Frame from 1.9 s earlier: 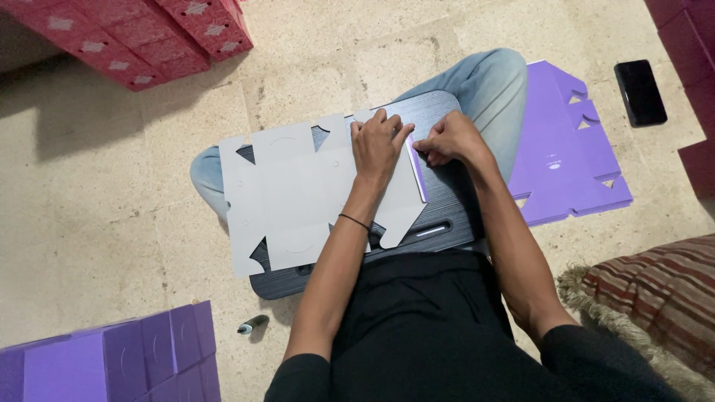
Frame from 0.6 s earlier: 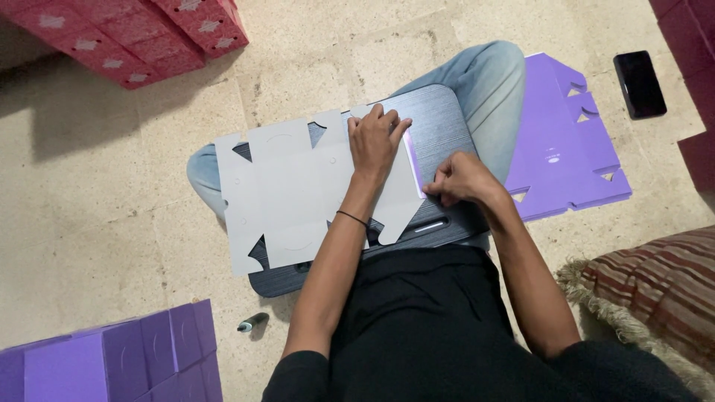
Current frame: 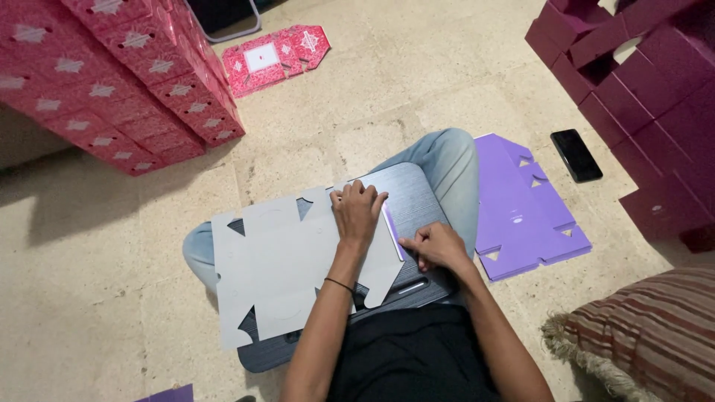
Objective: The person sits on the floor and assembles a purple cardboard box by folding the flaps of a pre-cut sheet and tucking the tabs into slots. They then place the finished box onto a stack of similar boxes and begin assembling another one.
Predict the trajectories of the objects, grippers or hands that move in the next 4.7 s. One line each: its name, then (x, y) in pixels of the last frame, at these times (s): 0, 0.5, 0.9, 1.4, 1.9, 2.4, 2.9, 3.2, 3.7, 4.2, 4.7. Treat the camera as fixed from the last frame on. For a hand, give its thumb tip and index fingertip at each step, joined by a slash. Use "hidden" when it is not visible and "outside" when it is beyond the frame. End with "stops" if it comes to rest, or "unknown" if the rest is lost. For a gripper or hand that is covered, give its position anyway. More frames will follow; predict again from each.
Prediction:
purple and grey pre-cut cardboard sheet: (299, 259) (300, 259) (302, 265) (301, 266) (301, 270) (302, 268) (301, 269) (301, 269) (302, 269) (303, 269) (307, 272)
left hand: (386, 193)/(374, 200) (387, 196)/(378, 196) (386, 201)/(379, 205) (382, 223)/(381, 208) (384, 243)/(373, 216) (384, 245)/(376, 216) (384, 245)/(376, 216) (384, 245)/(376, 217) (384, 247)/(375, 216) (388, 250)/(374, 220) (390, 254)/(374, 223)
right hand: (401, 246)/(414, 257) (402, 243)/(415, 256) (400, 244)/(410, 253) (401, 246)/(409, 251) (400, 242)/(403, 242) (390, 214)/(395, 214) (388, 208)/(397, 214) (385, 207)/(396, 215) (384, 202)/(396, 216) (385, 205)/(394, 215) (387, 207)/(403, 217)

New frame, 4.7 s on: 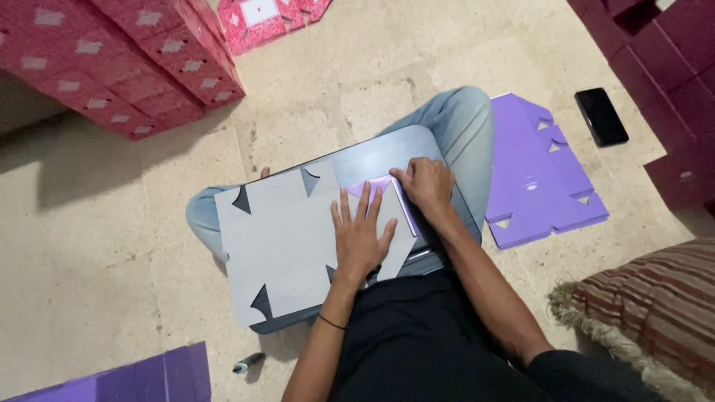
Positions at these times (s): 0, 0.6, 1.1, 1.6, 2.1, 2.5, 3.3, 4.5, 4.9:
purple and grey pre-cut cardboard sheet: (311, 237) (309, 231) (310, 223) (313, 228) (311, 229) (311, 231) (317, 225) stops
dark grey lap desk: (355, 229) (355, 229) (355, 229) (355, 229) (355, 229) (355, 229) (355, 229) (355, 229) (385, 220)
left hand: (396, 219)/(380, 187) (396, 217)/(380, 186) (391, 211)/(384, 183) (394, 217)/(388, 189) (385, 241)/(379, 200) (376, 253)/(381, 203) (390, 244)/(385, 200) (385, 227)/(379, 194) (386, 227)/(382, 195)
right hand: (394, 170)/(411, 181) (411, 228)/(408, 223) (407, 257)/(407, 232) (408, 250)/(413, 232) (411, 235)/(421, 235) (410, 235)/(423, 235) (410, 230)/(430, 211) (432, 203)/(457, 185) (445, 207)/(465, 183)

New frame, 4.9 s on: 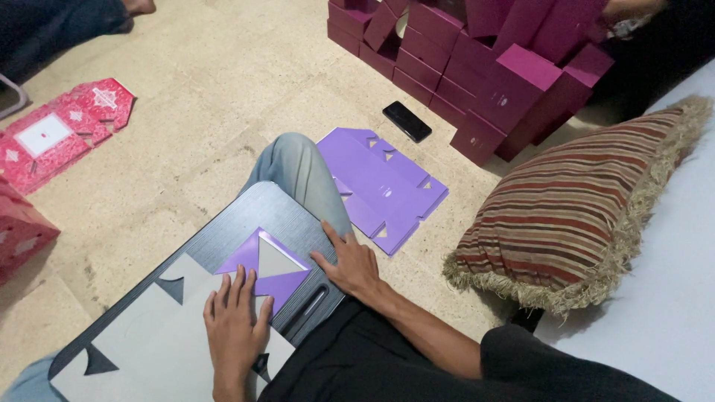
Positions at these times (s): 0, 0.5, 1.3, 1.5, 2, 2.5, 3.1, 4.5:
purple and grey pre-cut cardboard sheet: (192, 338) (201, 349) (220, 362) (218, 363) (204, 347) stops
dark grey lap desk: (212, 315) (222, 326) (236, 324) (236, 323) (229, 319) stops
left hand: (270, 298)/(253, 269) (278, 305)/(262, 275) (288, 312)/(271, 284) (287, 311)/(270, 283) (280, 300)/(263, 272) (264, 307)/(244, 278) (272, 364)/(258, 329) (252, 337)/(242, 318)
right hand: (315, 251)/(324, 220) (313, 268)/(322, 228) (321, 268)/(323, 230) (319, 268)/(321, 232) (302, 264)/(302, 233) (256, 280)/(244, 251) (256, 283)/(242, 264) (256, 284)/(245, 269)

